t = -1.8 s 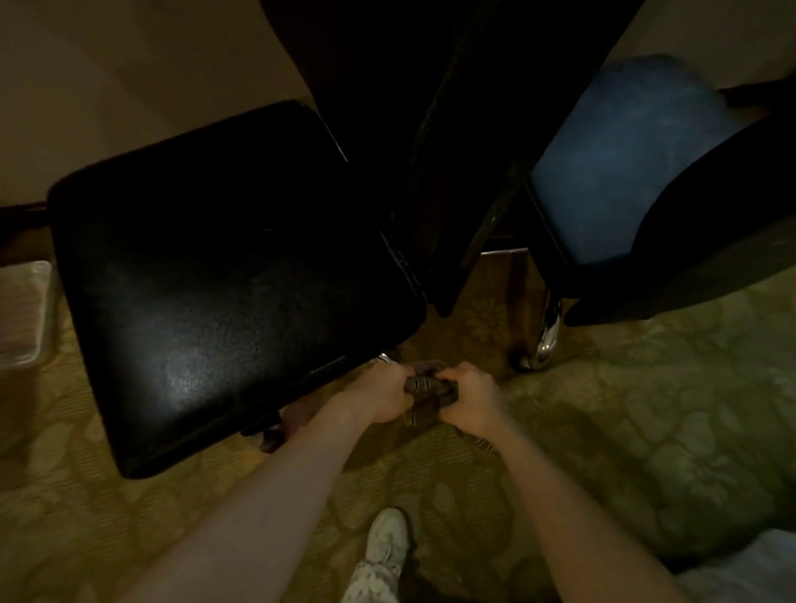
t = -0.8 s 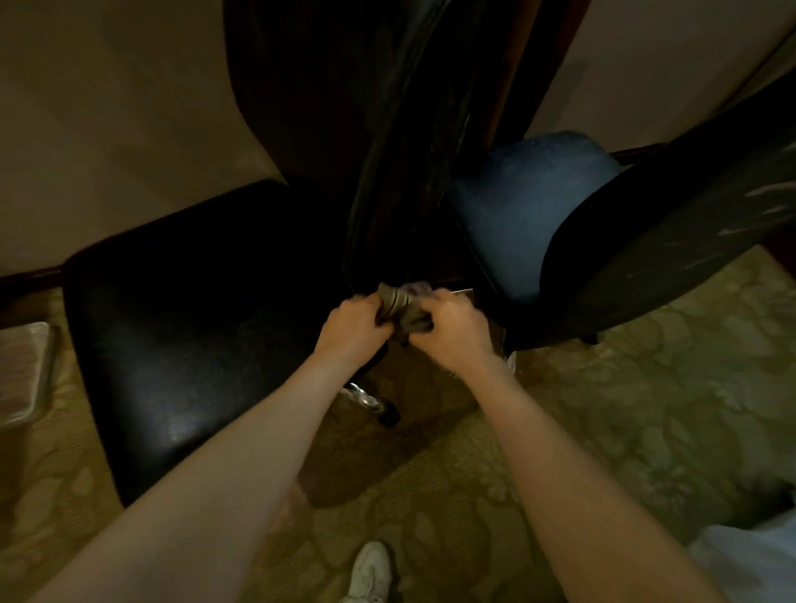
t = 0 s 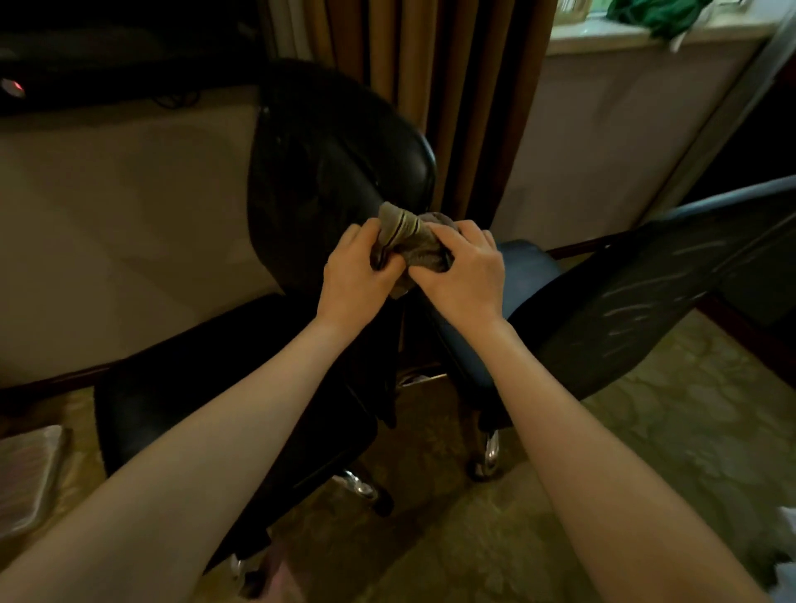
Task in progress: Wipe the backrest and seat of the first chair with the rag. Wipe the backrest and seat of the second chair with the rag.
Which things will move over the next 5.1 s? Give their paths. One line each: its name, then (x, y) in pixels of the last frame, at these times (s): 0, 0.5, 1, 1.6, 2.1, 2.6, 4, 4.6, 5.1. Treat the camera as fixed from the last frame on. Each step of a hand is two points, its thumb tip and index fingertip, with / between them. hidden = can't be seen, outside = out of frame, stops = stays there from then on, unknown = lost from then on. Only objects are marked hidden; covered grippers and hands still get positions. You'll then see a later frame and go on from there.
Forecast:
striped grey-brown rag: (410, 240) (393, 324) (479, 210) (468, 256) (450, 144) (333, 190) outside outside outside
black leather swivel chair with black seat: (305, 292) (305, 292) (305, 292) (312, 267) (300, 392) (248, 455) (204, 481) (117, 524) (107, 478)
left hand: (398, 252)/(390, 240) (383, 337)/(382, 326) (443, 201)/(449, 150) (437, 225)/(450, 186) (399, 228)/(408, 214) (360, 337)/(355, 289) outside outside outside
right hand: (411, 257)/(419, 225) (404, 345)/(405, 319) (475, 219)/(485, 209) (456, 251)/(457, 240) (443, 137)/(458, 113) (323, 198)/(304, 150) outside outside outside

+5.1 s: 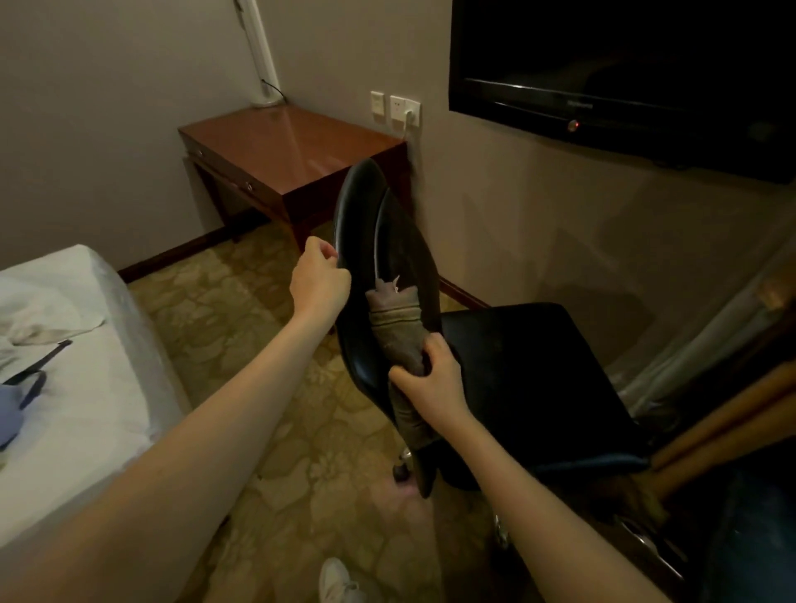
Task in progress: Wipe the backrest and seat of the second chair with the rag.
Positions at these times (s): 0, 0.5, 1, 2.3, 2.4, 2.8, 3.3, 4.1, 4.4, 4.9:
striped grey-brown rag: (402, 348) (431, 359) (409, 278) (378, 272) (379, 280) (422, 379) (455, 451) (471, 416) (562, 460) (607, 493)
black leather swivel chair with black seat: (442, 348) (417, 337) (417, 337) (410, 377) (404, 387) (397, 408) (408, 425) (392, 472) (415, 465) (455, 474)
left hand: (332, 263)/(336, 255) (340, 248)/(337, 246) (336, 250)/(337, 251) (341, 257)/(343, 250) (346, 257)/(344, 245) (351, 253)/(335, 229) (347, 258)/(342, 236) (389, 348)/(390, 330) (499, 422)/(486, 377) (476, 427)/(505, 392)
right hand: (387, 364)/(399, 338) (421, 350)/(438, 347) (400, 283)/(406, 284) (363, 277)/(372, 264) (365, 288)/(373, 274) (401, 391)/(427, 372) (444, 445)/(468, 448) (461, 410)/(504, 398) (545, 454)/(600, 446) (542, 494)/(624, 497)

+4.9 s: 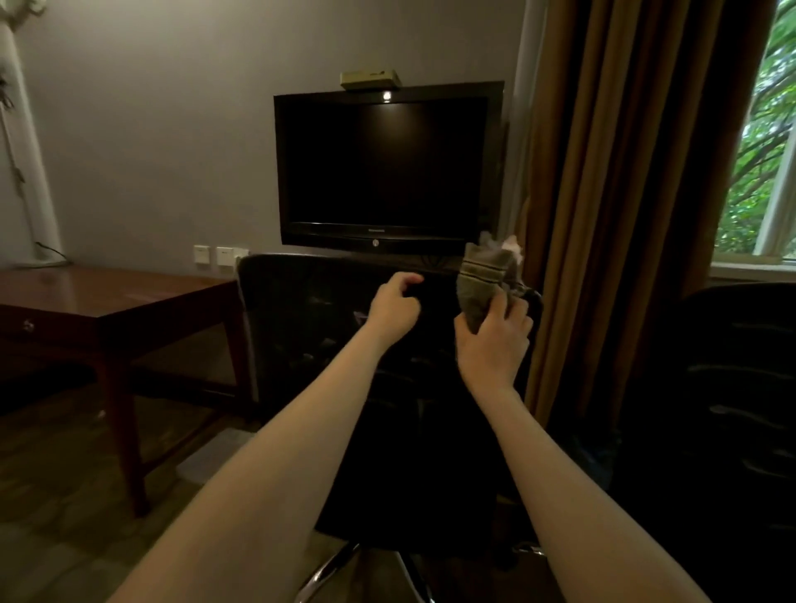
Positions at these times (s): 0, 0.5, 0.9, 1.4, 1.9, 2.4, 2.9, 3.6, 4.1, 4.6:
striped grey-brown rag: (489, 283) (386, 244) (324, 274) (321, 326) (311, 325) (280, 301) (296, 334) (320, 384) (348, 282) (365, 394)
black leather swivel chair with black seat: (398, 404) (397, 390) (403, 386) stops
left hand: (412, 302)/(420, 276) (274, 296)/(265, 282) (269, 306)/(265, 278) (269, 299)/(270, 279) (260, 282)/(281, 283) (245, 321)/(234, 289) (281, 354)/(270, 336) (298, 415)/(281, 380) (344, 305)/(341, 270) (355, 404)/(369, 373)
right hand: (463, 311)/(496, 288) (382, 281)/(380, 247) (335, 296)/(320, 282) (319, 337)/(302, 327) (312, 347)/(300, 329) (291, 326)/(265, 299) (299, 344)/(285, 334) (332, 415)/(300, 395) (367, 303)/(355, 278) (393, 425)/(368, 390)

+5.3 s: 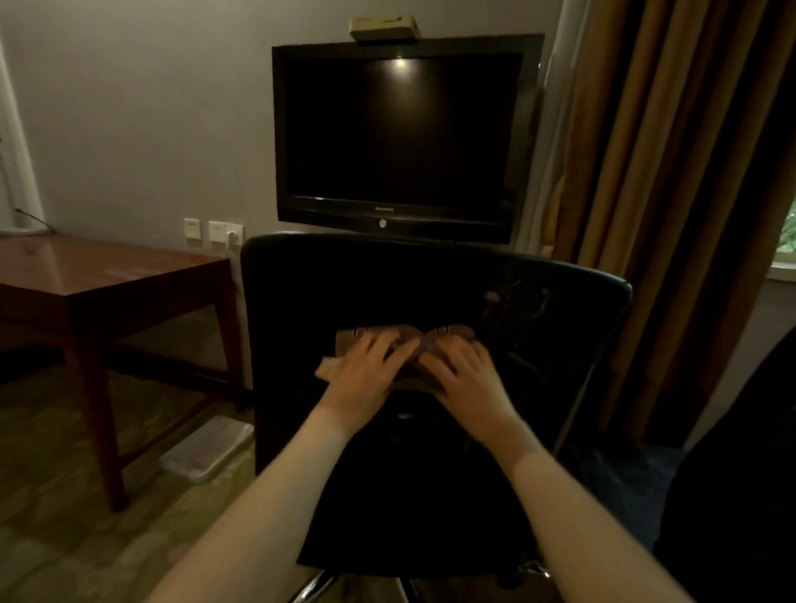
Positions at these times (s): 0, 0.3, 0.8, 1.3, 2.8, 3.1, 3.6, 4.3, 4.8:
striped grey-brown rag: (408, 354) (410, 380) (447, 264) (442, 395) (579, 302) (496, 392) (644, 299) (556, 392) (623, 282)
left hand: (384, 388)/(411, 341) (389, 389)/(418, 348) (428, 293)/(449, 243) (425, 406)/(449, 362) (571, 311)/(578, 293) (468, 406)/(490, 391) (623, 301)/(642, 284) (551, 398)/(555, 394) (652, 309)/(667, 285)
right hand: (425, 383)/(423, 349) (435, 408)/(424, 373) (463, 293)/(466, 256) (465, 416)/(445, 383) (574, 335)/(600, 299) (497, 428)/(504, 387) (634, 317)/(658, 289) (557, 414)/(568, 383) (613, 319)/(652, 301)

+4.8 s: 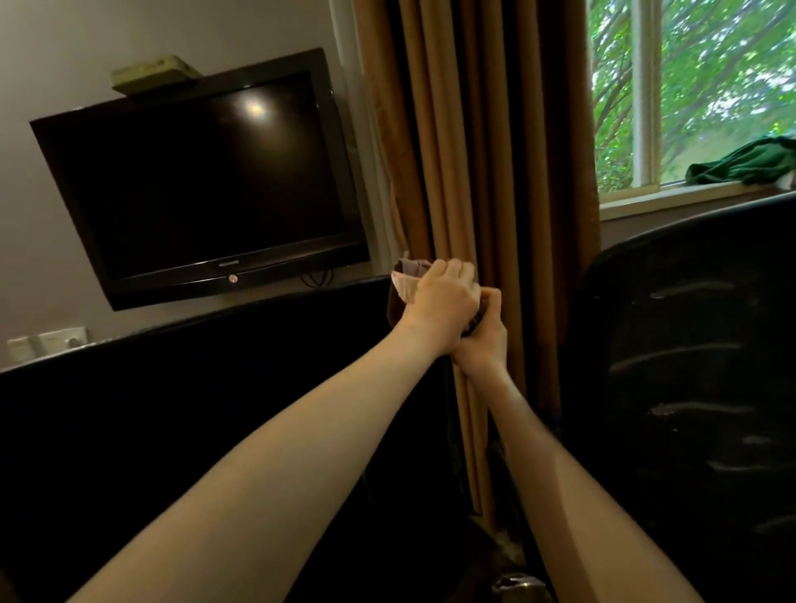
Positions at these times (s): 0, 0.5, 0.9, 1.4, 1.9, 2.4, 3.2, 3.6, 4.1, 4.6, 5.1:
striped grey-brown rag: (429, 286) (405, 452) (429, 446) (406, 489) (399, 564) (350, 466) (329, 519) (260, 504) outside (181, 567) (153, 579)
left hand: (461, 307)/(469, 276) (372, 526)/(400, 469) (418, 476)/(438, 446) (391, 554)/(407, 517) (384, 567)/(415, 521) (306, 518)/(346, 474) (292, 564)/(330, 519) (217, 531)/(254, 494) outside outside/(164, 558) outside/(137, 568)
right hand: (436, 327)/(464, 297) (407, 490)/(412, 458) (454, 473)/(451, 440) (412, 528)/(419, 507) (418, 580)/(411, 535) (368, 497)/(369, 462) (354, 546)/(355, 505) (292, 524)/(284, 491) outside (216, 577)/(197, 542) (196, 583)/(163, 557)

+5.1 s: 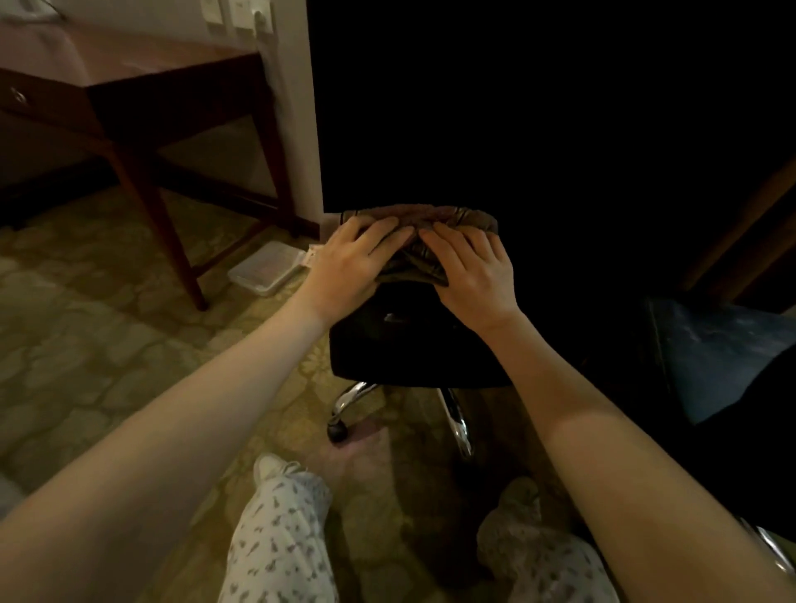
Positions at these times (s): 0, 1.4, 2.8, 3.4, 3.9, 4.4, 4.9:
striped grey-brown rag: (410, 241) (306, 273) (369, 351) (447, 312) (447, 351) (495, 372) (546, 331)
left hand: (373, 259)/(402, 226) (272, 304)/(293, 258) (343, 370)/(361, 344) (410, 326)/(442, 304) (416, 357)/(447, 340) (469, 374)/(505, 353) (505, 345)/(543, 334)
right hand: (435, 262)/(427, 227) (341, 304)/(318, 263) (398, 372)/(376, 349) (472, 329)/(465, 307) (464, 373)/(457, 346) (495, 413)/(505, 370) (547, 366)/(559, 336)

